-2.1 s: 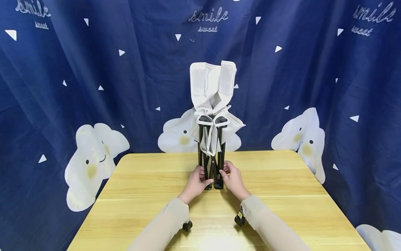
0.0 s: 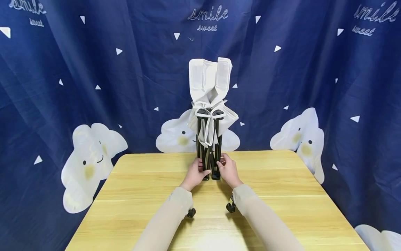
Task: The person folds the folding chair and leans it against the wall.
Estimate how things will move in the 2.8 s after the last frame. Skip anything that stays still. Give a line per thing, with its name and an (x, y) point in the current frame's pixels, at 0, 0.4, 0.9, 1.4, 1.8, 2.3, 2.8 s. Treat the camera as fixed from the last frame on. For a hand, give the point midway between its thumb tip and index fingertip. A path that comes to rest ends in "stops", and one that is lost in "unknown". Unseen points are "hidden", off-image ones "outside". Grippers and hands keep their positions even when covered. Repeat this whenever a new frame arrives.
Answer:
left hand: (206, 168) (205, 165) (205, 163) (205, 160) (205, 157) (205, 154) (201, 153)
right hand: (217, 160) (217, 158) (217, 155) (217, 153) (218, 151) (218, 148) (219, 148)

